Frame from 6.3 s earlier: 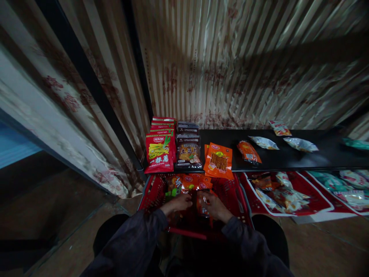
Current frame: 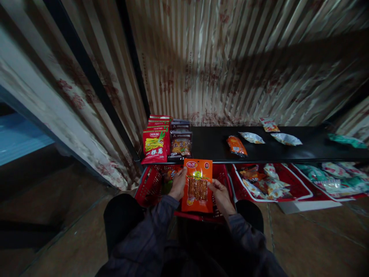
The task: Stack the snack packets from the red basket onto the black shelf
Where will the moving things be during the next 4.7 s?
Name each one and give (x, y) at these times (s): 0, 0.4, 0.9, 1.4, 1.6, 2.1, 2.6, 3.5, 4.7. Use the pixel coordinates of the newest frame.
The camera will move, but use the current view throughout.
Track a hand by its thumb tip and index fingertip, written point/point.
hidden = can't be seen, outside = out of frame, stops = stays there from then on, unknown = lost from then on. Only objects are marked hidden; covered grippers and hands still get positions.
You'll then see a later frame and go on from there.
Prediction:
orange snack stick packet: (198, 185) (200, 182) (200, 176) (198, 165) (201, 165) (202, 165) (204, 165) hidden hidden
left hand: (188, 168)/(189, 171) (191, 172)/(190, 174) (193, 175)/(192, 175) (192, 165)/(191, 165) (195, 167)/(193, 165) (196, 185)/(197, 169) (197, 181)/(191, 166) (190, 170)/(194, 172) (189, 165)/(191, 167)
right hand: (207, 184)/(207, 182) (210, 178)/(211, 177) (211, 176)/(211, 175) (208, 181)/(208, 177) (209, 182)/(209, 176) (211, 183)/(213, 176) (214, 180)/(213, 172) (213, 177)/(211, 168) (212, 179)/(210, 176)

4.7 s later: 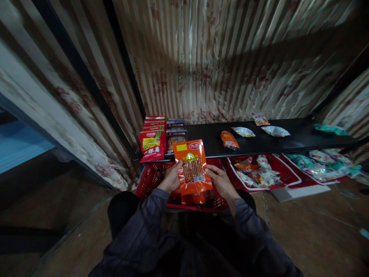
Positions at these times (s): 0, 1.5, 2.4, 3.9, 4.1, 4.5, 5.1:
orange snack stick packet: hidden hidden (211, 160) (197, 124) (195, 123) (193, 125) (192, 124)
orange snack packet with yellow label: (193, 166) (197, 164) (194, 187) stops
left hand: (185, 159)/(186, 161) (197, 175)/(197, 161) (206, 172)/(207, 165) (198, 134)/(196, 129) (197, 133)/(195, 130) stops
right hand: (205, 170)/(204, 168) (213, 172)/(212, 162) (215, 169)/(210, 165) (200, 125)/(201, 126) (198, 125)/(199, 127) (197, 127)/(197, 128) unknown

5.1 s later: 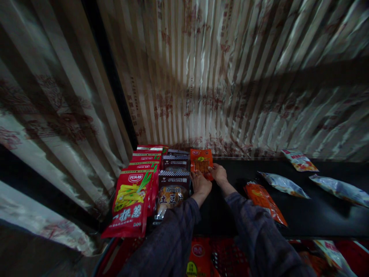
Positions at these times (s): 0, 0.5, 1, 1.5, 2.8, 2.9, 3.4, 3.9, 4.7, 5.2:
orange snack stick packet: (201, 164) (201, 164) (201, 164) (200, 163) (202, 180) stops
orange snack packet with yellow label: (199, 262) (199, 262) (199, 262) (199, 262) (194, 253) (194, 250) (205, 259) (212, 257) (202, 264) (203, 249)
left hand: (206, 180)/(200, 171) (207, 182)/(199, 173) (205, 182)/(200, 172) (205, 183)/(200, 171) outside outside outside outside outside outside

